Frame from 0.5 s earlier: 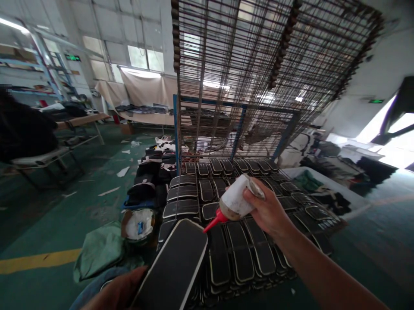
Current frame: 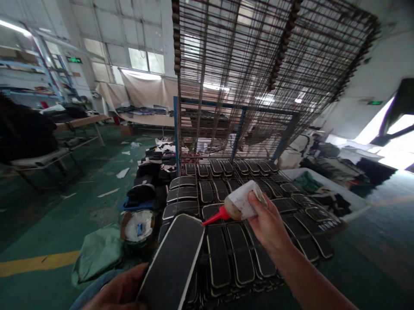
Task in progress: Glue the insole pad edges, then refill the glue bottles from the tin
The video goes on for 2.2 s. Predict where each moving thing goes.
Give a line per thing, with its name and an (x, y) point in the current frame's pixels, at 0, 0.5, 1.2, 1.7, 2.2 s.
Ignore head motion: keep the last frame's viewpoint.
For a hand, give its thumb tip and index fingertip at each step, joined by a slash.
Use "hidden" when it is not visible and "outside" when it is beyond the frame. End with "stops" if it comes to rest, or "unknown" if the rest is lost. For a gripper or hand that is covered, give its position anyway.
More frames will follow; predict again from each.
glue bottle with red nozzle: (241, 203) (238, 218) (227, 244) (227, 257) (222, 213)
black insole pad with white edge: hidden hidden (166, 267) (163, 254) (184, 253)
right hand: (251, 193)/(248, 191) (248, 207)/(245, 203) (236, 234)/(233, 222) (237, 250)/(235, 231) (230, 206)/(228, 205)

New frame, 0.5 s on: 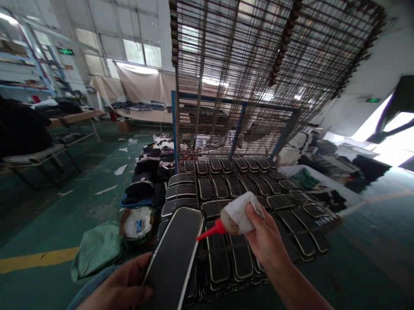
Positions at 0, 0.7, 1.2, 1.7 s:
glue bottle with red nozzle: (239, 216) (227, 243) (227, 256) (221, 211)
black insole pad with white edge: hidden (164, 266) (161, 253) (183, 251)
right hand: (249, 205)/(245, 201) (237, 232)/(233, 220) (237, 249)/(235, 230) (230, 204)/(228, 202)

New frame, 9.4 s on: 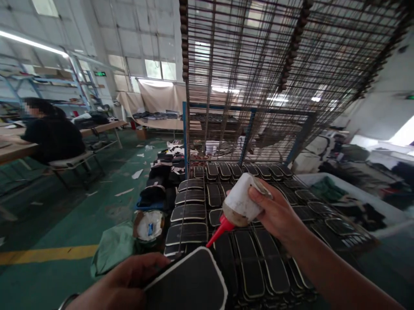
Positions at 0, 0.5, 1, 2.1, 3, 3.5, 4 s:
glue bottle with red nozzle: (242, 203) (235, 205) (241, 216) (234, 215) (213, 258) (216, 253) (225, 241)
black insole pad with white edge: (184, 288) (179, 285) (170, 283) (159, 264) (150, 271) (145, 257) (157, 246)
left hand: outside/(178, 273) (140, 305)/(173, 270) (135, 294)/(162, 262) (145, 273)/(155, 247) (144, 257)/(150, 234) (133, 252)/(135, 234) (146, 257)/(137, 251)
right hand: (250, 189)/(244, 183) (242, 194)/(237, 186) (250, 203)/(242, 192) (244, 205)/(242, 202) (223, 245)/(221, 229) (229, 241)/(226, 225) (238, 235)/(237, 219)

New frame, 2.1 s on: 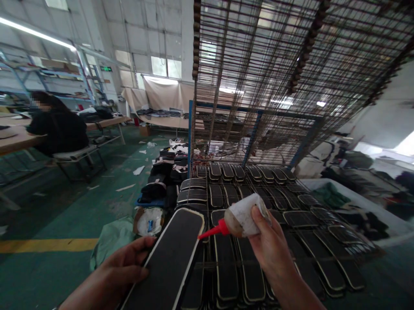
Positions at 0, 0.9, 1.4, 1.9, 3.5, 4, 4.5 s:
glue bottle with red nozzle: (243, 217) (222, 260) (225, 255) (234, 244) (247, 235) (204, 264) (222, 245)
black insole pad with white edge: (167, 263) (157, 269) (151, 254) (162, 244) (162, 229) (170, 234) (181, 241)
left hand: (154, 271)/(163, 245) (152, 255)/(157, 231) (140, 248)/(141, 231) (152, 254)/(142, 248) (168, 242)/(161, 241) unknown
right hand: (255, 208)/(251, 205) (234, 247)/(230, 230) (240, 244)/(235, 227) (249, 238)/(246, 222) (256, 224)/(247, 220) (218, 247)/(202, 245) (225, 227)/(216, 225)

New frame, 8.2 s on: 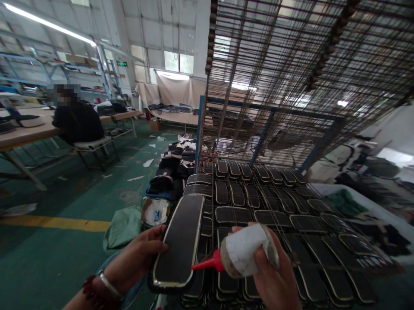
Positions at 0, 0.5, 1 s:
glue bottle with red nozzle: (245, 251) (229, 228) (230, 220)
black insole pad with white edge: (179, 241) (184, 240) (197, 241)
left hand: (172, 247)/(177, 231) (177, 249)/(183, 229) (189, 256)/(195, 232)
right hand: (259, 247)/(254, 226) (242, 218)/(233, 217) (240, 213)/(238, 203)

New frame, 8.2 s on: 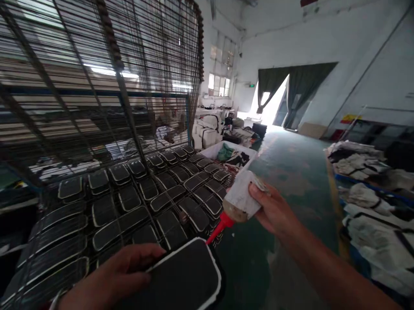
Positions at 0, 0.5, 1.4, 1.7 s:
glue bottle with red nozzle: (242, 198) (229, 197) (213, 205) (213, 196)
black insole pad with white edge: (176, 281) (164, 291) (116, 276) (119, 269)
left hand: (155, 282)/(173, 267) (140, 290)/(162, 272) (100, 276)/(120, 259) (102, 277)/(114, 260)
right hand: (250, 186)/(243, 183) (234, 185)/(232, 183) (221, 193)/(218, 185) (219, 186)/(220, 182)

